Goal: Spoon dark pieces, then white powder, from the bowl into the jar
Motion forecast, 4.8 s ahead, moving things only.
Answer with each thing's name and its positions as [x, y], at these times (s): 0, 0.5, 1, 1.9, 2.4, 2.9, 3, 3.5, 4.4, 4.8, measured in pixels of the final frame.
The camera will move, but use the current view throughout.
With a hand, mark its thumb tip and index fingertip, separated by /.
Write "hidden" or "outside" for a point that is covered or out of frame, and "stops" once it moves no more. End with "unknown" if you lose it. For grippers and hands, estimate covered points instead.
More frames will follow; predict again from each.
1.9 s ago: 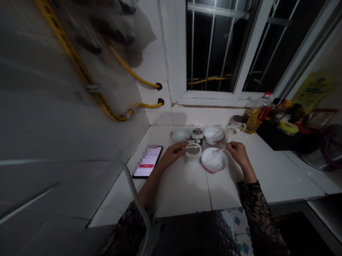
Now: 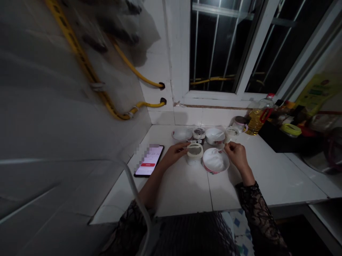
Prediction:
small white plastic spoon: [220, 149] [216, 151] [218, 151] [217, 154] [218, 148] [205, 150] [210, 147] [219, 153] [223, 151] [209, 145]
right hand: [225, 145]/[227, 153] [219, 147]/[223, 155] [222, 146]/[225, 154] [217, 150]/[225, 158] [222, 142]/[225, 152] [209, 147]/[211, 155] [217, 144]/[220, 153] [224, 148]/[229, 155] [228, 145]/[231, 154] [217, 141]/[219, 152]

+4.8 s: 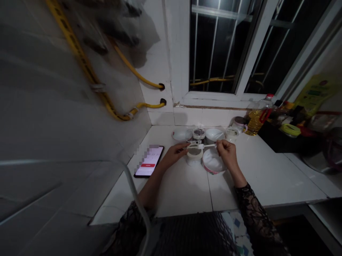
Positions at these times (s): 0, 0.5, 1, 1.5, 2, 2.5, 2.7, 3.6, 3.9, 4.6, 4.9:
small white plastic spoon: [209, 146] [213, 148] [226, 151] [217, 153] [218, 152] [216, 153] [215, 153] [218, 152] [220, 151] [208, 149] [221, 151]
right hand: [217, 141]/[219, 152] [219, 144]/[222, 154] [232, 144]/[236, 151] [221, 148]/[226, 154] [222, 148]/[226, 155] [219, 149]/[223, 156] [218, 148]/[224, 156] [222, 147]/[227, 155] [223, 146]/[227, 154] [214, 144]/[218, 153] [225, 145]/[231, 153]

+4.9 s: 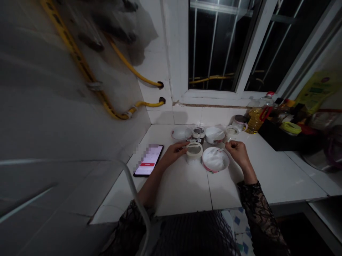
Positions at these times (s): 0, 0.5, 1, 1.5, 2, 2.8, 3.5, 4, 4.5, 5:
small white plastic spoon: [221, 149] [215, 152] [217, 151] [209, 143] [214, 146] [215, 153] [217, 151] [218, 150] [217, 151] [214, 145]
right hand: [225, 144]/[231, 151] [216, 149]/[224, 155] [220, 145]/[226, 153] [217, 138]/[220, 150] [220, 142]/[223, 152] [216, 147]/[224, 154] [219, 146]/[226, 153] [221, 146]/[226, 154] [220, 147]/[224, 154] [221, 140]/[224, 150]

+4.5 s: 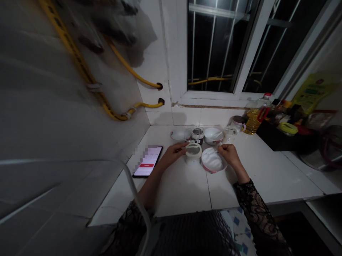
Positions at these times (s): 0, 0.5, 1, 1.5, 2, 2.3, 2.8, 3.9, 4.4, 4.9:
small white plastic spoon: [215, 151] [213, 146] [206, 147] [214, 153] [214, 152] [217, 151] [214, 146] [214, 155] [213, 156] [216, 153]
right hand: [218, 147]/[222, 154] [220, 140]/[223, 151] [212, 145]/[215, 154] [215, 150]/[222, 156] [215, 149]/[222, 155] [219, 146]/[225, 154] [219, 141]/[223, 151] [215, 151]/[222, 156] [212, 154]/[223, 158] [217, 150]/[228, 156]

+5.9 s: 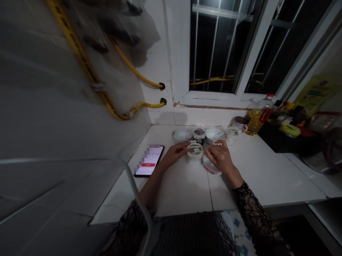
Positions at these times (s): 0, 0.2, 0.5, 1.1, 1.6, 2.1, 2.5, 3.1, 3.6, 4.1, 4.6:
small white plastic spoon: [203, 151] [213, 147] [223, 153] [221, 153] [216, 155] [217, 153] [214, 153] [215, 152] [220, 151] [201, 150] [219, 150]
right hand: [206, 150]/[210, 158] [220, 143]/[225, 153] [225, 149]/[233, 155] [223, 150]/[232, 155] [218, 152]/[226, 157] [220, 148]/[229, 155] [214, 150]/[225, 157] [216, 148]/[225, 156] [222, 143]/[228, 153] [204, 148]/[208, 155] [221, 144]/[227, 154]

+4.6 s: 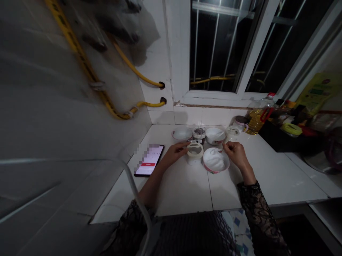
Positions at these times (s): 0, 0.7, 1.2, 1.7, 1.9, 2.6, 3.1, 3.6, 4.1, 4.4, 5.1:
small white plastic spoon: [220, 149] [213, 153] [216, 152] [215, 144] [205, 146] [216, 150] [215, 151] [212, 155] [218, 151] [219, 151] [205, 145]
right hand: [222, 143]/[227, 153] [214, 148]/[222, 157] [218, 146]/[225, 156] [222, 136]/[224, 149] [210, 143]/[212, 152] [218, 145]/[221, 154] [215, 146]/[217, 153] [213, 149]/[217, 157] [220, 145]/[224, 155] [221, 145]/[225, 155] [211, 141]/[213, 151]

